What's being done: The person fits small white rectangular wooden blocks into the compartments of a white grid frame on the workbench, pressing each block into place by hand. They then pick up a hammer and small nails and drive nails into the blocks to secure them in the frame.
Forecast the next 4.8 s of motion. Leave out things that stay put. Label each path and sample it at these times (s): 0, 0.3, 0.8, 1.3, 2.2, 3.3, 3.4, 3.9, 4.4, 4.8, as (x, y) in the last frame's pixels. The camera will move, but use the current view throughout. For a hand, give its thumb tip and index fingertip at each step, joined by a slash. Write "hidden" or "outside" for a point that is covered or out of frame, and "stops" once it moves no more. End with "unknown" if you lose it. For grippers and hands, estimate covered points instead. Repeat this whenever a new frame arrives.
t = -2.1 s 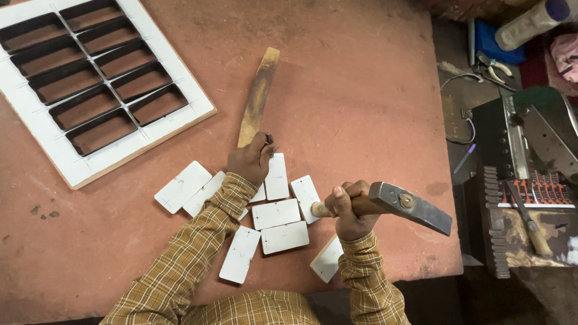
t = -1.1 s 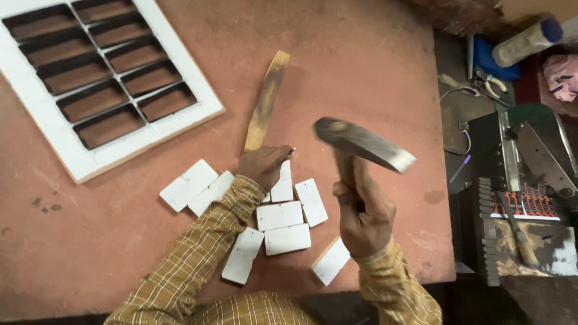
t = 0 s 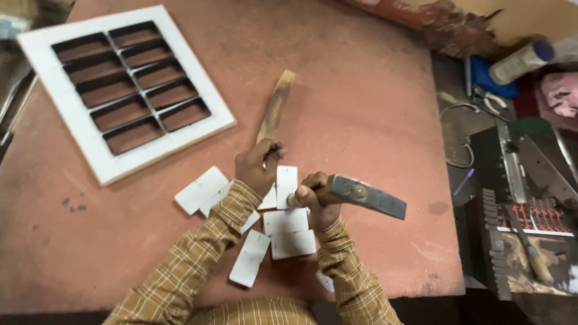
hammer with wooden handle: (338, 194) (376, 201) (398, 218) (370, 206) (293, 167) (357, 229) (349, 225) (341, 219) (363, 247) (366, 250)
small thin metal punch: (267, 158) (246, 158) (251, 158) (255, 158) (269, 161) (268, 157) (270, 161) (224, 188) (247, 199) (246, 200)
left hand: (280, 147)/(279, 145) (254, 151)/(255, 151) (256, 154)/(254, 155) (257, 156)/(256, 156) (270, 162)/(271, 156) (270, 159)/(268, 154) (272, 160)/(269, 156) (231, 189)/(228, 187) (248, 201)/(247, 199) (247, 201)/(248, 200)
right hand: (302, 184)/(308, 192) (340, 205)/(342, 215) (356, 221)/(359, 233) (343, 220)/(343, 223) (301, 196)/(302, 157) (320, 207)/(326, 219) (311, 205)/(316, 216) (303, 213)/(312, 225) (327, 244)/(336, 252) (331, 251)/(340, 258)

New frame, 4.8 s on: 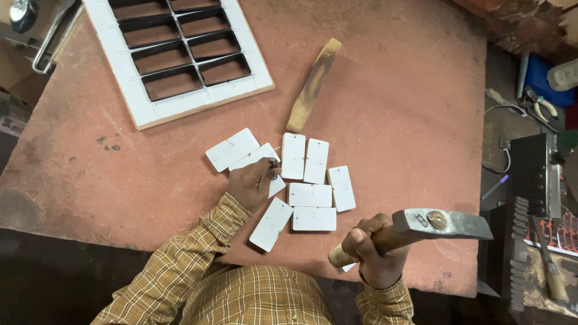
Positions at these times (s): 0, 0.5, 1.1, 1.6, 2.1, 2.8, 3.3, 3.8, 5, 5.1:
hammer with wooden handle: (394, 236) (381, 231) (318, 188) (336, 194) (354, 200) (354, 201) (342, 193) (334, 169) (353, 194) (350, 196)
small thin metal punch: (274, 167) (275, 167) (286, 174) (288, 175) (261, 143) (266, 142) (268, 143) (281, 148) (216, 134) (200, 131)
left hand: (274, 169)/(275, 168) (278, 171)/(277, 167) (282, 179)/(285, 169) (286, 180)/(287, 174) (262, 143)/(263, 141) (267, 141)/(263, 141) (270, 144)/(268, 143) (280, 150)/(277, 149) (221, 128)/(218, 127) (202, 131)/(197, 131)
right hand: (356, 231)/(365, 239) (362, 236)/(356, 232) (324, 215)/(324, 177) (334, 218)/(345, 179) (348, 225)/(364, 189) (348, 225)/(364, 191) (336, 218)/(351, 182) (322, 184)/(340, 148) (347, 217)/(363, 180) (344, 222)/(360, 184)

